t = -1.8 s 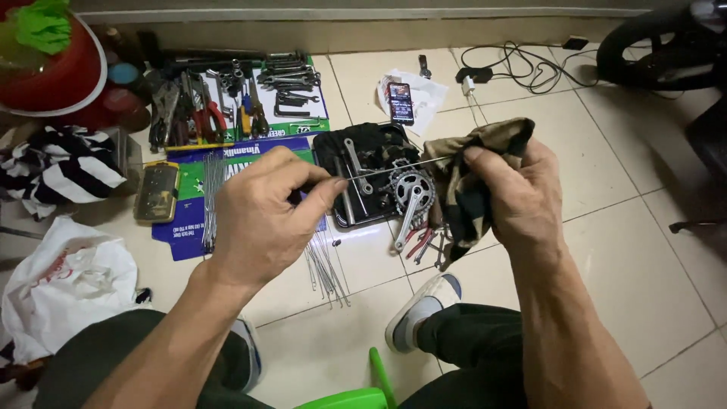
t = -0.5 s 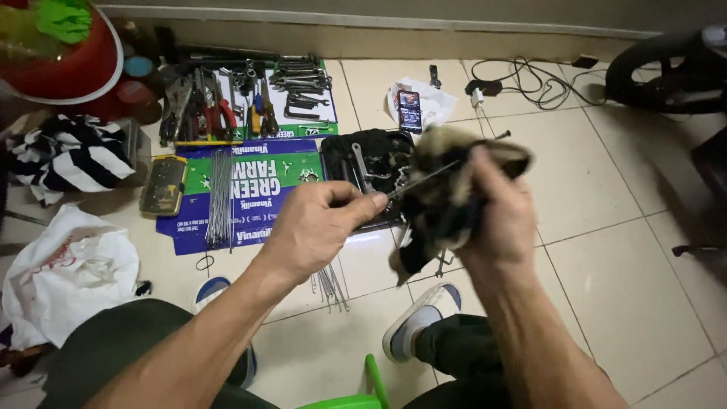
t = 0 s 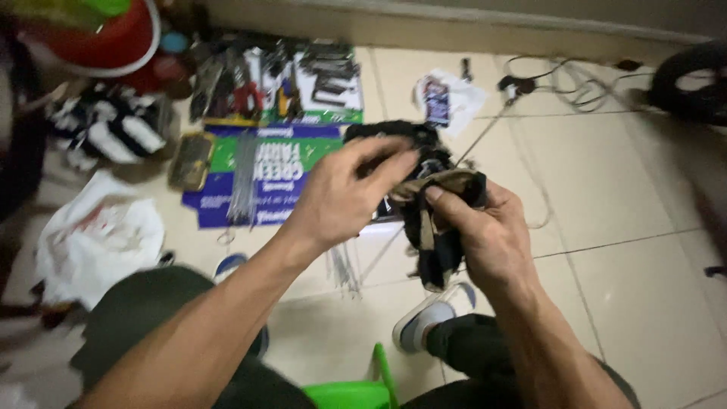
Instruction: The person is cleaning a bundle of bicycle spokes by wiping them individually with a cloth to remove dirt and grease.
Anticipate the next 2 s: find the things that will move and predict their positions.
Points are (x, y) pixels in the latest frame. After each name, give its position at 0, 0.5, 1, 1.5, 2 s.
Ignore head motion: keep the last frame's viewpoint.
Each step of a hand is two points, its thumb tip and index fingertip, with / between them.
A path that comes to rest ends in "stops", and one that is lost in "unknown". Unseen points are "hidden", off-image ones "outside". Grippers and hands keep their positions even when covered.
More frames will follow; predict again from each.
camouflage cloth: (438, 222) (392, 278) (399, 277) (389, 243) (377, 240)
thin metal bicycle spoke: (437, 187) (388, 185) (372, 180) (356, 160) (360, 157)
left hand: (415, 163)/(411, 151) (391, 145)/(394, 123) (362, 124)/(375, 113) (343, 105)/(341, 95) (355, 116)/(351, 110)
right hand: (427, 189)/(436, 196) (379, 263)/(371, 258) (384, 262)/(377, 256) (385, 219)/(371, 215) (376, 220)/(366, 220)

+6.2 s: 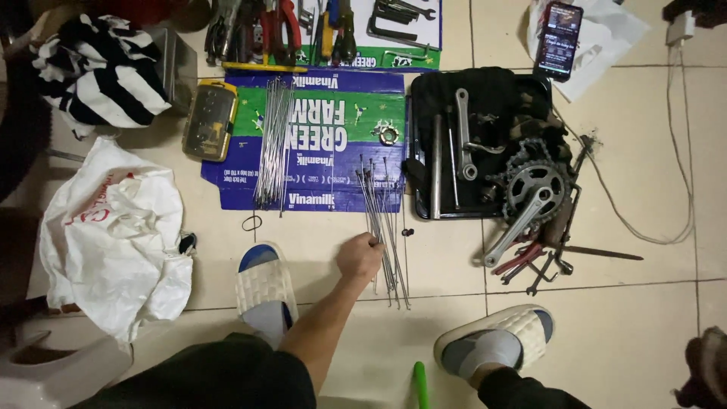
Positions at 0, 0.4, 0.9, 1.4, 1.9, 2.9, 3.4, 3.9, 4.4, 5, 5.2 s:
thin metal bicycle spoke: (370, 233) (392, 220) (693, 320) outside hidden outside outside outside outside outside (467, 382)
left hand: (383, 248)/(376, 246) (409, 223)/(410, 219) (564, 385)/(577, 341) outside outside outside outside outside/(595, 379) outside unknown
right hand: (703, 289)/(676, 270) outside outside/(665, 386) outside outside outside outside outside outside outside outside

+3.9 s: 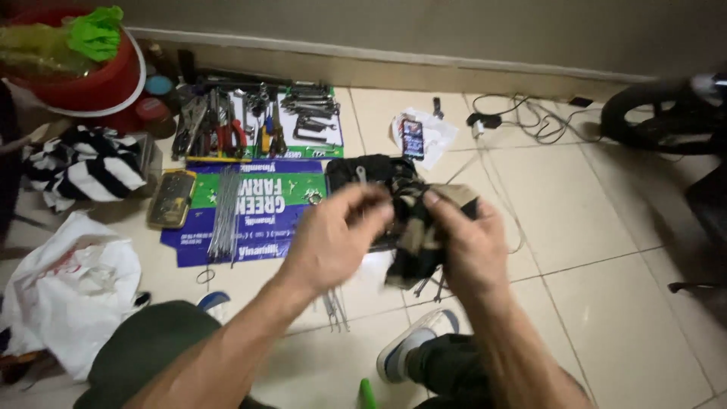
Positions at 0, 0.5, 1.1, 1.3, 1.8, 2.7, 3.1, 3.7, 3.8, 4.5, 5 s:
camouflage cloth: (423, 233) (407, 262) (391, 254) (385, 279) (370, 264) (408, 233) (427, 234) (466, 203) (486, 194) (460, 226) (461, 245)
thin metal bicycle spoke: (426, 204) (409, 210) (365, 189) (338, 166) (324, 157) (387, 198) (421, 213) (425, 208) (432, 205) (421, 213) (415, 221)
left hand: (389, 215)/(389, 200) (402, 194)/(408, 179) (362, 148)/(364, 142) (324, 120)/(330, 104) (302, 109)/(306, 97) (388, 213)/(399, 205) (393, 242)/(404, 241) (374, 241)/(384, 239) (373, 239)/(381, 237) (381, 218)/(379, 219) (379, 222)/(379, 226)
right hand: (424, 196)/(429, 202) (400, 241)/(400, 237) (373, 243)/(373, 236) (375, 268)/(369, 257) (375, 255)/(362, 230) (417, 197)/(414, 203) (438, 186)/(437, 188) (508, 167)/(492, 177) (527, 163)/(510, 174) (455, 195)/(462, 191) (457, 209)/(460, 209)

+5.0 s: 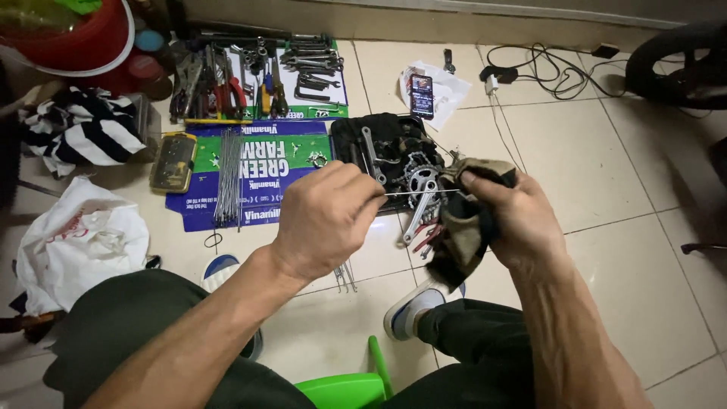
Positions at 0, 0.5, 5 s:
thin metal bicycle spoke: (418, 192) (395, 199) hidden
left hand: (380, 194)/(380, 198) (366, 210)/(361, 212) (319, 249)/(314, 249)
right hand: (465, 178)/(468, 177) (463, 203)/(458, 175) unknown

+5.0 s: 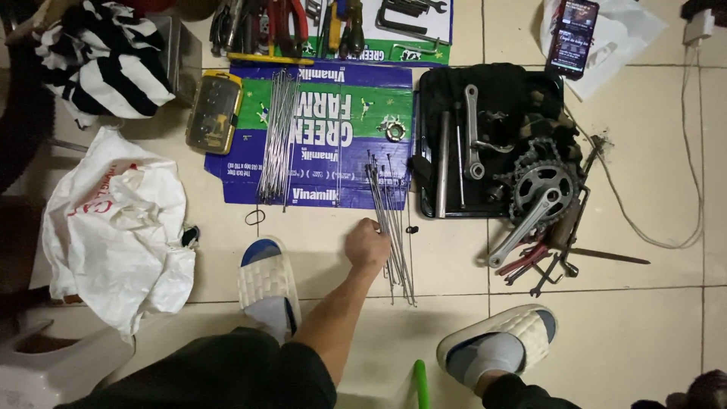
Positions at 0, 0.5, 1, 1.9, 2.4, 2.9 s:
thin metal bicycle spoke: (377, 225) (377, 220) (406, 203) hidden outside hidden
left hand: (382, 234)/(376, 231) (381, 229)/(375, 230) (423, 207)/(425, 200) outside outside outside

